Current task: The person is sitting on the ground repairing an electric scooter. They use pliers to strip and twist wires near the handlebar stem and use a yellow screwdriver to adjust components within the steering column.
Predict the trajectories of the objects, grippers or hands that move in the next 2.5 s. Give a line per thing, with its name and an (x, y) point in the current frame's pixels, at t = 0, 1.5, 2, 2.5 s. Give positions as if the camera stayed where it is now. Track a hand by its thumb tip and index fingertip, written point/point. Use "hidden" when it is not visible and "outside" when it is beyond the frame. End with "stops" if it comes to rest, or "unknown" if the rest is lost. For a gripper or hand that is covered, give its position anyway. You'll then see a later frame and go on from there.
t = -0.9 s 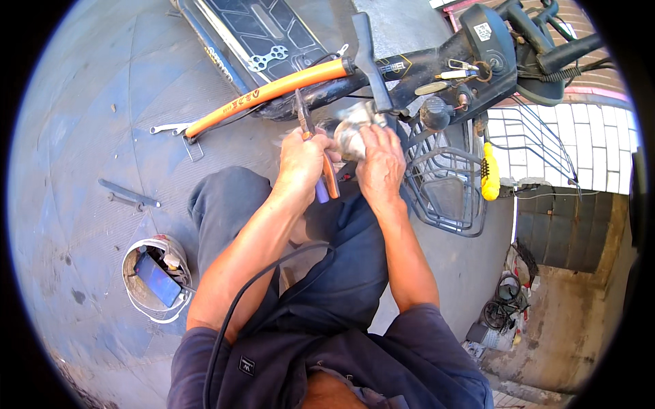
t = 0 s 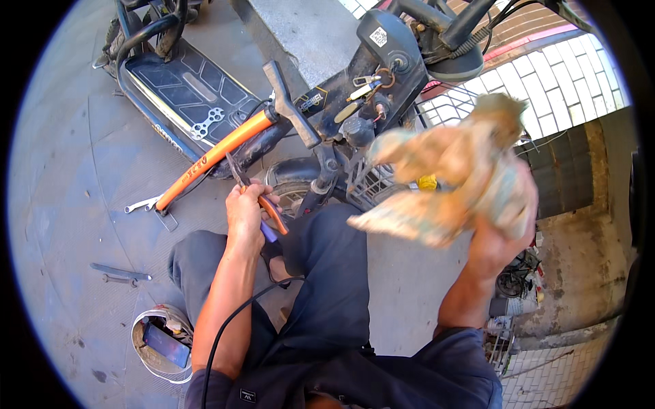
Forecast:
dirty beige patterned rag: (455, 174) (442, 20) (398, 33) (384, 35)
right hand: (475, 192)/(502, 155) (447, 34)/(459, 1) (398, 48)/(412, 38) (377, 35)/(400, 26)

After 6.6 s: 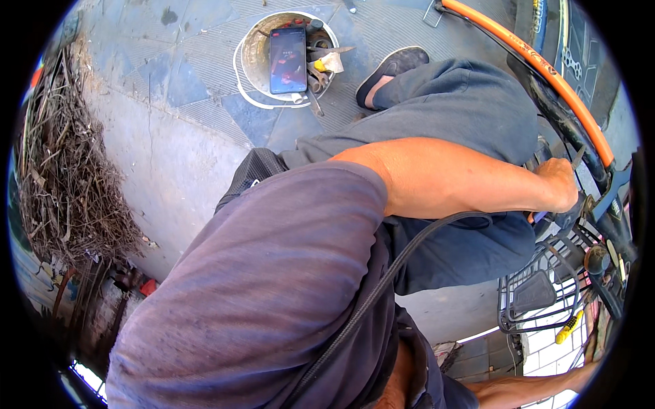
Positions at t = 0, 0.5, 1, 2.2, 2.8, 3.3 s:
pliers with orange and blue handles: (558, 184) (559, 187) (542, 200) (547, 171) (531, 168) hidden
dirty beige patterned rag: hidden hidden hidden (561, 292) (502, 204) hidden
left hand: (564, 193)/(559, 192) (565, 197)/(555, 196) (558, 197)/(551, 195) (572, 167)/(557, 174) (542, 162)/(538, 183) (511, 311)/(542, 296)

